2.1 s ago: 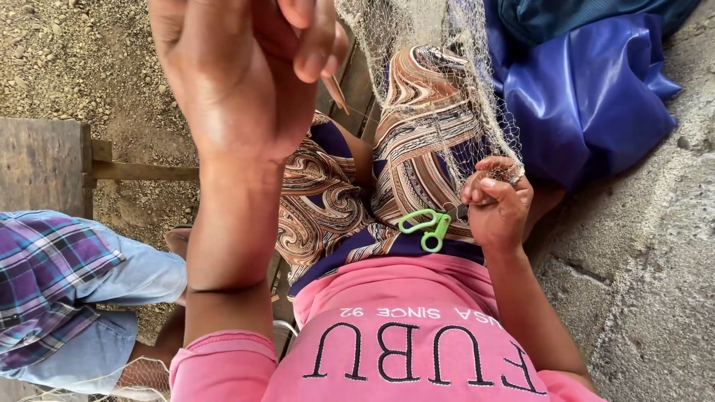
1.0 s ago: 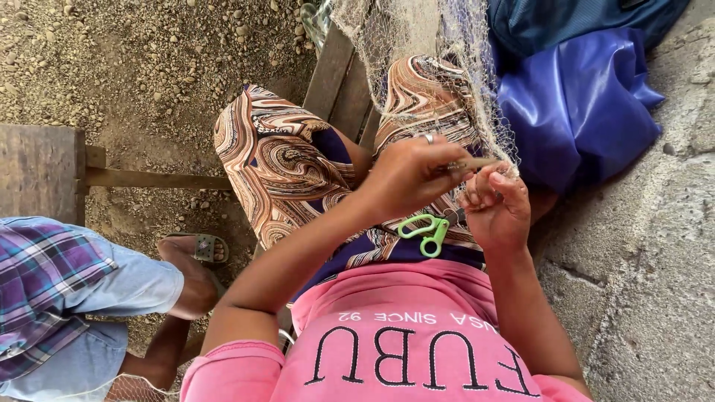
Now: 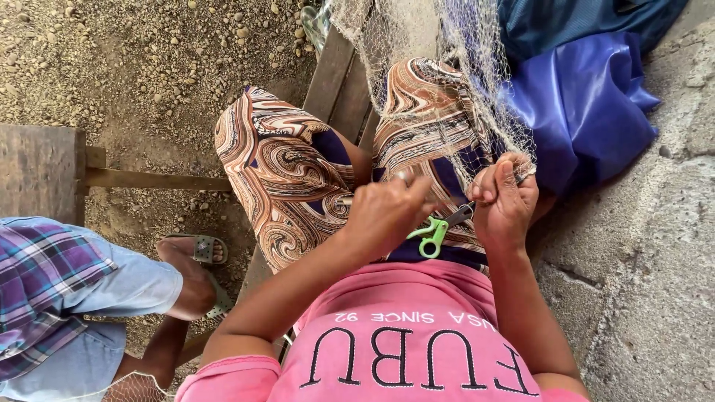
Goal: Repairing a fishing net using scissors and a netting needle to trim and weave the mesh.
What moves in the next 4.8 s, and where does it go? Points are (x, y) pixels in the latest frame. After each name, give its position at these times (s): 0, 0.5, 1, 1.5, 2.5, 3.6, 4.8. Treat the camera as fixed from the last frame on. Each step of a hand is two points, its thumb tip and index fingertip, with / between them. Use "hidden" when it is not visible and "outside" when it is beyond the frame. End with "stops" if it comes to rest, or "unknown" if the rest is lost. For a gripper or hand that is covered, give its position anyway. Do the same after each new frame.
green-handled scissors: (441, 227) (441, 227) (441, 227) (441, 227) (441, 227) (439, 232) (218, 297)
wooden netting needle: (473, 221) (474, 274) (453, 252) (448, 261) hidden (399, 240) (148, 339)
white fishing net: (436, 61) (434, 60) (433, 60) (424, 61) (434, 55) (423, 36) (405, 30)
left hand: (434, 206)/(430, 186) (466, 242)/(471, 250) (465, 244)/(468, 246) (457, 253)/(459, 259) (464, 206)/(452, 147) (418, 243)/(418, 238) (240, 383)/(309, 333)
right hand: (508, 163)/(499, 161) (506, 167)/(497, 166) (510, 165)/(504, 168) (490, 172)/(488, 174) (490, 155)/(495, 152) (476, 124)/(484, 126) (429, 144)/(441, 126)

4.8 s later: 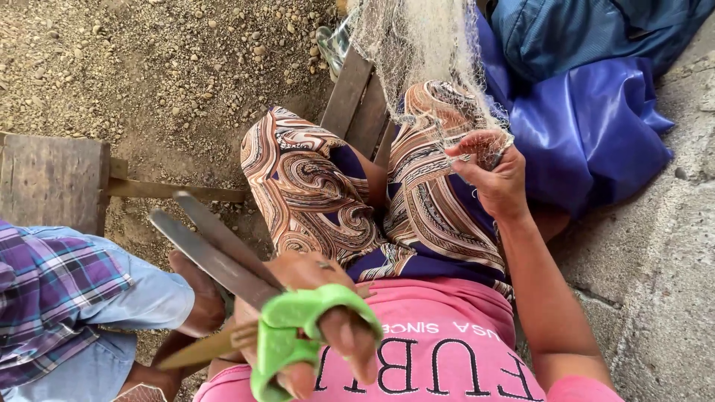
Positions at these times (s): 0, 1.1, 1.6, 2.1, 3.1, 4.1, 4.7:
green-handled scissors: (274, 307) (433, 283) (645, 305) (683, 355) (460, 186) (476, 179) (478, 178)
wooden netting needle: (212, 346) (375, 316) (565, 326) (620, 369) (438, 190) (451, 185) (453, 185)
left hand: (295, 391)/(359, 345) (433, 346)/(452, 302) (612, 355)/(647, 337) (640, 392)/(632, 363) (451, 208)/(458, 212) (459, 197)/(452, 204) (462, 197)/(454, 208)
right hand: (451, 162)/(463, 146) (517, 138)/(516, 137) (523, 198)/(524, 188) (489, 183)/(487, 198) (497, 150)/(486, 159) (512, 163)/(500, 173) (512, 163)/(498, 173)

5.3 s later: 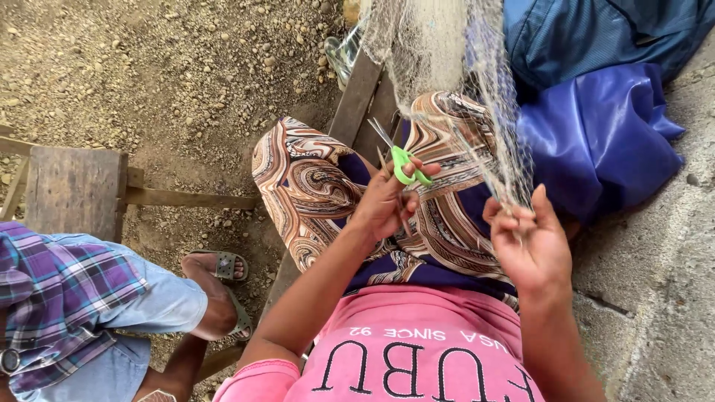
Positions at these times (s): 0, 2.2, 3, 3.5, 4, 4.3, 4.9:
green-handled scissors: (397, 153) (268, 53) (227, 88) (223, 66) (272, 82) (254, 114) (299, 184)
wooden netting needle: (394, 195) (316, 115) (228, 136) (238, 144) (279, 156) (271, 184) (310, 210)
white fishing net: (447, 73) (432, 46) (459, 42) (459, 26) (478, 35) (491, 35) (412, 37)
left hand: (413, 161)/(419, 164) (284, 66)/(297, 31) (249, 97)/(262, 92) (269, 76)/(281, 87) (307, 80)/(319, 89) (298, 124)/(302, 116) (314, 178)/(321, 183)
right hand: (541, 187)/(510, 190) (698, 40)/(693, 56) (676, 93)/outside (624, 79)/(653, 26) (632, 84)/(634, 32) (664, 72)/(661, 9) (457, 154)/(452, 156)

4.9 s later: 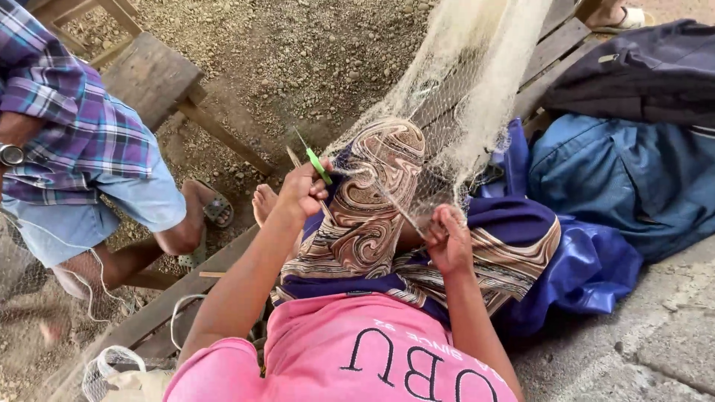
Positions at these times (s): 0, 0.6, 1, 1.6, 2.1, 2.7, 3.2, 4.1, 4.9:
green-handled scissors: (312, 156) (295, 139) (319, 134) (377, 195) (382, 215) (388, 228) (397, 219) (425, 176) (402, 212)
wooden netting needle: (307, 181) (294, 167) (306, 157) (314, 178) (321, 197) (320, 223) (349, 226) (374, 187) (356, 199)
white fishing net: (458, 100) (450, 119) (453, 124) (451, 125) (459, 128) (460, 129) (460, 131) (469, 132) (463, 123)
left hand: (326, 159)/(329, 166) (308, 139)/(308, 148) (334, 137)/(322, 145) (358, 206)/(367, 189) (358, 221)/(358, 213) (364, 240)/(368, 227) (373, 237)/(374, 221) (398, 185)/(398, 174) (380, 213)/(393, 199)
right hand: (446, 211)/(441, 210) (485, 209)/(477, 208) (471, 217)/(462, 208) (475, 210)/(458, 198) (468, 209)/(461, 208) (471, 197)/(461, 195) (483, 198)/(473, 194) (494, 198)/(483, 191) (490, 198)/(479, 192)

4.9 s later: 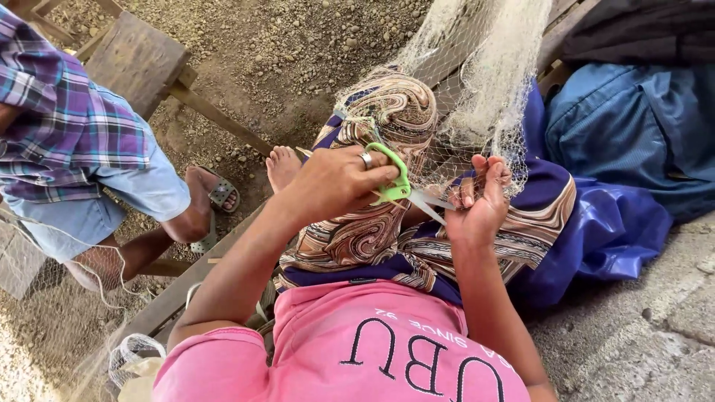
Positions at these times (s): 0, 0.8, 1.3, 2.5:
green-handled scissors: (403, 190) (420, 227) (423, 231) (432, 208)
wooden netting needle: (352, 179) (377, 222) (389, 229) (390, 229)
left hand: (380, 193)/(392, 176) (405, 225)/(409, 215) (399, 230)/(414, 215) (438, 228)/(441, 236)
right hand: (502, 167)/(489, 161) (506, 165)/(496, 166) (470, 160)/(472, 159) (483, 162)/(477, 162)

